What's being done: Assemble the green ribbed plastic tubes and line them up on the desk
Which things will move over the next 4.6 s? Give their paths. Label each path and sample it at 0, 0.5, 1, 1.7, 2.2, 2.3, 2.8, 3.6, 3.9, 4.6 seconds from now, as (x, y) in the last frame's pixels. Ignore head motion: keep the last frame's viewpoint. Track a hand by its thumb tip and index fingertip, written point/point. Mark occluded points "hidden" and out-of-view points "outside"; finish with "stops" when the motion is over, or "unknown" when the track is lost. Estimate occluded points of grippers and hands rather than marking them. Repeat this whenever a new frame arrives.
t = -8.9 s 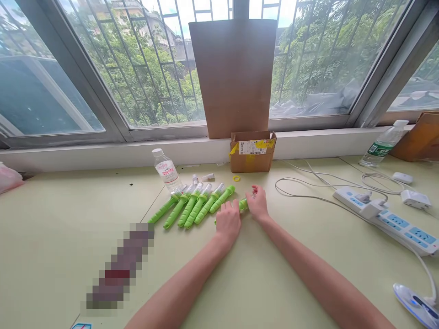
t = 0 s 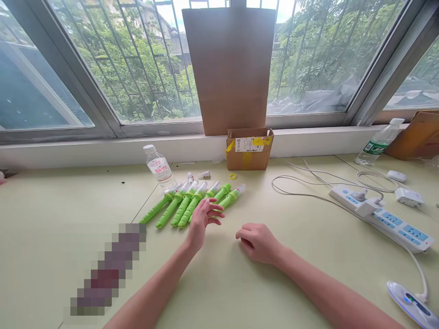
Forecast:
green ribbed tube with clear cap: (211, 193) (211, 193) (211, 193) (208, 200) (209, 195) (208, 197) (205, 212) stops
green ribbed tube with clear cap: (191, 207) (191, 207) (191, 207) (191, 207) (191, 207) (191, 207) (196, 196) (192, 192) (195, 198) (191, 210)
green ribbed tube: (183, 206) (183, 206) (183, 206) (183, 206) (183, 206) (183, 206) (183, 206) hidden hidden (189, 195)
left hand: (210, 202)/(217, 202) (219, 209)/(219, 206) (220, 214)/(215, 200) (213, 207)/(209, 197) (209, 207)/(207, 193) (208, 207)/(207, 194) (205, 206)/(204, 202) (192, 198)/(189, 188) (195, 203)/(194, 194) (191, 203)/(188, 200)

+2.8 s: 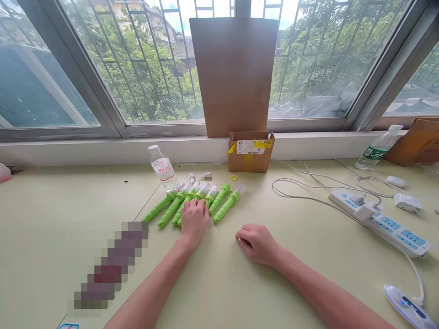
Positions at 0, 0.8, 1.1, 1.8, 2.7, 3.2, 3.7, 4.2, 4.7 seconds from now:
green ribbed tube with clear cap: (198, 196) (195, 192) (198, 197) (196, 208) stops
green ribbed tube: (185, 204) hidden hidden (191, 196) (190, 188) (215, 200) (240, 227) (234, 220) (231, 220)
clear plastic tube cap: (196, 186) hidden hidden (199, 185) (205, 171) (240, 197) (256, 230) (250, 224) (243, 227)
left hand: (206, 206)/(205, 203) (194, 199)/(191, 189) (197, 204)/(195, 195) (192, 203)/(190, 200) (190, 196)/(189, 184) (204, 207)/(215, 196) (233, 226)/(239, 221) (224, 215)/(224, 221) (229, 211)/(227, 216)
right hand: (247, 240)/(241, 245) (246, 240)/(241, 245) (247, 240)/(241, 244) (247, 241)/(241, 245) (247, 240)/(241, 245) (246, 223)/(242, 211) (250, 242)/(252, 240) (251, 226)/(243, 224) (237, 224)/(238, 234)

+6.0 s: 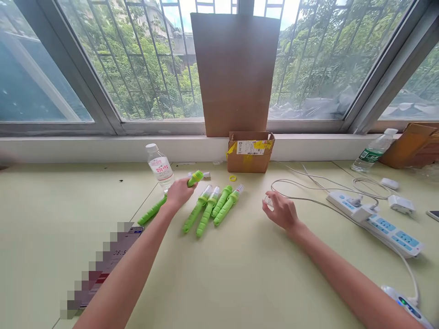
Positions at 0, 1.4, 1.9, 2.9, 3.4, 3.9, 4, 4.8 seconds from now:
green ribbed tube: (189, 183) (235, 205) (237, 215) (232, 216) (238, 222) (239, 223) (240, 221) (238, 218)
clear plastic tube cap: (268, 202) hidden (267, 199) (257, 212) (256, 217) (255, 222) (255, 220) (256, 217)
small white light module: (206, 175) (247, 207) (256, 202) (249, 213) hidden hidden hidden hidden
left hand: (197, 183)/(194, 188) (250, 207)/(247, 217) (238, 218)/(238, 222) (228, 217)/(230, 218) (236, 226)/(237, 225) (247, 229)/(239, 223) (247, 226)/(238, 221) (247, 224)/(235, 221)
right hand: (267, 200)/(267, 195) (251, 212)/(249, 208) (262, 199)/(260, 202) (265, 207)/(257, 209) (242, 224)/(242, 217) (254, 212)/(248, 205) (257, 210)/(251, 203) (258, 209)/(255, 216)

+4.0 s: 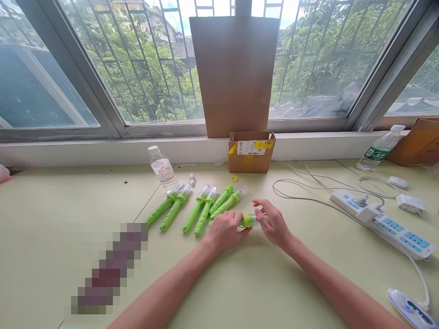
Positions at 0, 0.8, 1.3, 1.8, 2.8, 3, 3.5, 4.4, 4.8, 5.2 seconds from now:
left hand: (248, 226)/(239, 222) (248, 224)/(236, 221) (248, 225)/(235, 221) (246, 221)/(235, 222) (249, 230)/(236, 224) (249, 230)/(236, 225) (239, 221)/(235, 220) (231, 222)/(233, 225) (230, 227)/(230, 230) (234, 229)/(231, 233)
right hand: (258, 210)/(252, 203) (259, 209)/(256, 216) (258, 210)/(258, 219) (258, 212)/(256, 205) (252, 226)/(249, 217) (253, 223)/(250, 218) (251, 224)/(246, 215) (253, 226)/(247, 218) (252, 229)/(247, 220) (257, 222)/(245, 218)

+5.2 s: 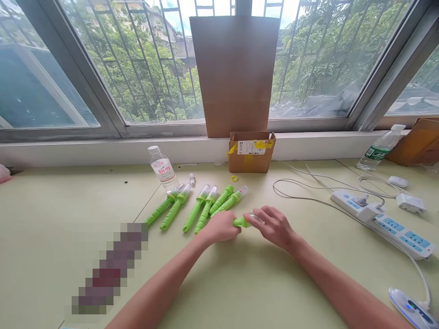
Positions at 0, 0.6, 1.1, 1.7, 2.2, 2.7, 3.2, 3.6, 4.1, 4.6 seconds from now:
green ribbed tube: (237, 222) (238, 220) (239, 223) (241, 221) (242, 214) (186, 194) (190, 199) (186, 208) stops
green ribbed tube without cap: (222, 199) (222, 199) (222, 199) (222, 199) (222, 199) (222, 199) (222, 199) (227, 192) (223, 189) (248, 204)
clear plastic tube cap: (252, 219) (253, 222) (254, 225) hidden hidden (192, 181) (197, 186) stops
left hand: (235, 229)/(231, 233) (232, 226)/(231, 230) (230, 221)/(232, 225) (233, 226)/(234, 227) (235, 216)/(239, 213) (187, 198)/(186, 190) (195, 190)/(192, 196) (225, 192)/(221, 193) (225, 187)/(224, 184) (253, 204)/(248, 197)
right hand: (257, 221)/(245, 218) (254, 224)/(246, 217) (249, 229)/(245, 223) (251, 227)/(249, 218) (253, 218)/(248, 208) (260, 213)/(253, 205) (259, 215)/(253, 209) (259, 215)/(253, 210) (258, 215)/(252, 209) (242, 207)/(238, 205)

